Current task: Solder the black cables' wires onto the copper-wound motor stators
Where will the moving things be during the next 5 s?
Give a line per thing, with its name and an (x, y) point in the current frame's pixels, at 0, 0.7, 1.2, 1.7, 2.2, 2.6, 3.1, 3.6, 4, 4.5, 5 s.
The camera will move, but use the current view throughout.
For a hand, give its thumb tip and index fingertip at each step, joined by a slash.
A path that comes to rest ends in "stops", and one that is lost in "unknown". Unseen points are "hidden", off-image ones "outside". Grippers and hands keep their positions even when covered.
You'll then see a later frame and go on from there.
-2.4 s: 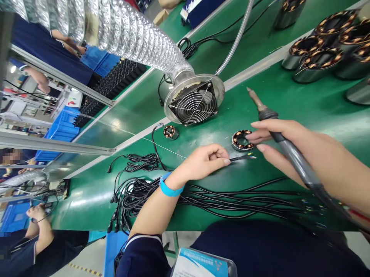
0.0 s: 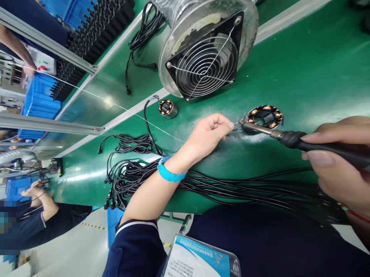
soldering iron: (318, 144) (317, 134) (318, 137) (281, 129) (291, 124) (286, 127) (334, 159) (329, 161) (327, 163) (338, 129) (301, 128)
thin silver solder wire: (132, 112) (132, 112) (132, 112) (132, 112) (133, 115) (135, 114) (137, 119) (138, 120) (139, 120) (137, 120) (134, 120)
right hand: (296, 147)/(298, 146) (291, 143)/(297, 133) (290, 144)/(291, 127) (255, 127)/(246, 106) (255, 124)/(251, 101) (256, 124)/(250, 100) (307, 161)/(307, 154) (297, 164)/(300, 156) (303, 164)/(304, 155) (287, 124)/(274, 97) (262, 127)/(265, 97)

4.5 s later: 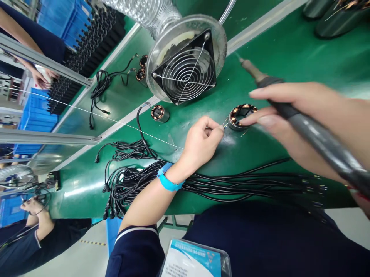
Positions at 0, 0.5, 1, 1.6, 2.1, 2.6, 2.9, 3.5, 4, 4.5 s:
soldering iron: (298, 119) (273, 121) (264, 125) (262, 123) (297, 128) (302, 155) (298, 155) (290, 125) (261, 119) (265, 126)
copper-wound motor stator: (242, 117) (241, 117) (241, 116) (241, 118) (245, 117) (245, 117) (245, 117) (243, 117) (241, 120) (246, 134)
black power cable: (212, 131) (213, 130) (218, 126) (211, 130) (214, 132) (214, 132) (213, 132) (214, 132) (215, 133) (222, 135)
thin silver solder wire: (130, 126) (128, 126) (132, 107) (129, 123) (129, 124) (133, 128) (134, 129) (130, 128) (123, 124) (123, 124)
left hand: (222, 127)/(217, 132) (223, 128)/(219, 132) (230, 132)/(235, 130) (218, 130)/(219, 133) (224, 132)/(221, 135) (225, 131)/(220, 134) (225, 131)/(221, 134) (226, 131)/(221, 133) (228, 133)/(221, 130) (237, 132)/(223, 133)
right hand: (258, 119)/(247, 97) (242, 124)/(239, 97) (235, 129)/(232, 103) (238, 124)/(227, 106) (276, 136)/(272, 116) (275, 157)/(282, 153) (271, 156)/(279, 152) (256, 128)/(240, 105) (241, 125)/(234, 104) (238, 137)/(230, 115)

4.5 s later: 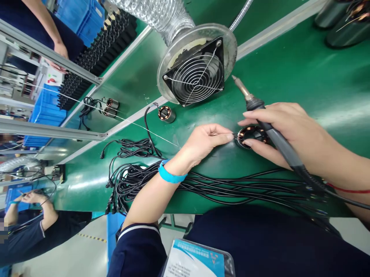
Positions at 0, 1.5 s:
copper-wound motor stator: (251, 138) (163, 108)
black power cable: (228, 138) (161, 138)
left hand: (243, 135)/(228, 136) (166, 111)/(165, 106)

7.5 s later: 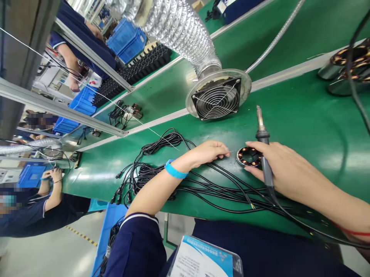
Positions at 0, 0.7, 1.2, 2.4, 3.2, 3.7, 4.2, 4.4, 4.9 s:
soldering iron: (265, 158) (271, 152) (275, 150) (318, 149) (328, 153) (293, 151) (288, 150) (289, 149) (306, 166)
copper-wound motor stator: (249, 157) (254, 153) (257, 152) (258, 147) stops
black power cable: (217, 165) (217, 165) (217, 165) (250, 160) (249, 157) (242, 169) (242, 162) (240, 160) (236, 151)
left hand: (229, 151)/(228, 156) (245, 160)/(232, 160) (246, 166)/(237, 165) (254, 164)/(237, 163) (245, 158)/(236, 160) (243, 143)/(230, 150) (261, 157)/(248, 163) (260, 156)/(244, 159) (239, 147)/(237, 149)
right hand: (245, 165)/(244, 146) (246, 161)/(248, 143) (250, 158)/(254, 139) (274, 155)/(286, 132) (278, 156)/(298, 133) (258, 154)/(265, 134) (254, 157)/(259, 137) (257, 152)/(263, 131) (291, 165)/(299, 167)

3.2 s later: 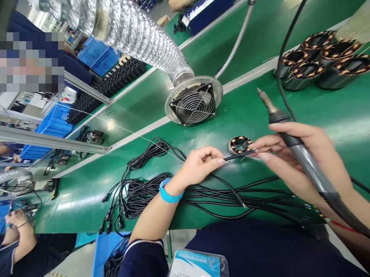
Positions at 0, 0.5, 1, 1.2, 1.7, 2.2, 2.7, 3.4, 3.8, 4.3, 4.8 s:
soldering iron: (296, 146) (268, 147) (264, 148) (264, 147) (281, 159) (275, 160) (271, 158) (272, 148) (248, 147) (255, 147) (290, 174)
black power cable: (232, 158) (228, 171) (226, 165) (225, 163) (221, 152) (221, 151) (222, 151) (218, 150) (217, 152) (215, 155) (220, 155)
thin silver solder wire: (142, 137) (142, 137) (142, 137) (142, 137) (142, 137) (142, 137) (142, 137) (142, 137) (142, 137) (150, 133) (155, 138)
left hand: (229, 160)/(222, 161) (224, 146)/(215, 153) (242, 159)/(233, 164) (242, 156)/(228, 161) (223, 148)/(221, 151) (224, 146)/(221, 150) (225, 145)/(221, 151) (221, 145)/(219, 148) (222, 147)/(219, 151) (225, 151)/(223, 156) (226, 151)/(225, 156)
right hand: (257, 154)/(268, 131) (239, 154)/(241, 134) (236, 158)/(237, 139) (238, 153)/(239, 132) (269, 160)/(277, 161) (263, 162)/(267, 160) (262, 161)/(262, 159) (253, 151)/(249, 130) (231, 147)/(224, 131) (236, 146)/(232, 129) (275, 174)/(279, 173)

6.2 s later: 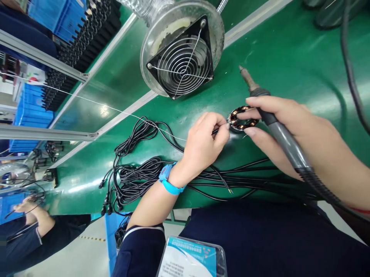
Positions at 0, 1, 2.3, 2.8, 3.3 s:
soldering iron: (277, 129) (263, 128) hidden (303, 160) (312, 130)
thin silver solder wire: (132, 116) (129, 114) (140, 122) stops
right hand: (248, 128)/(243, 100) (239, 128)/(235, 104) unknown

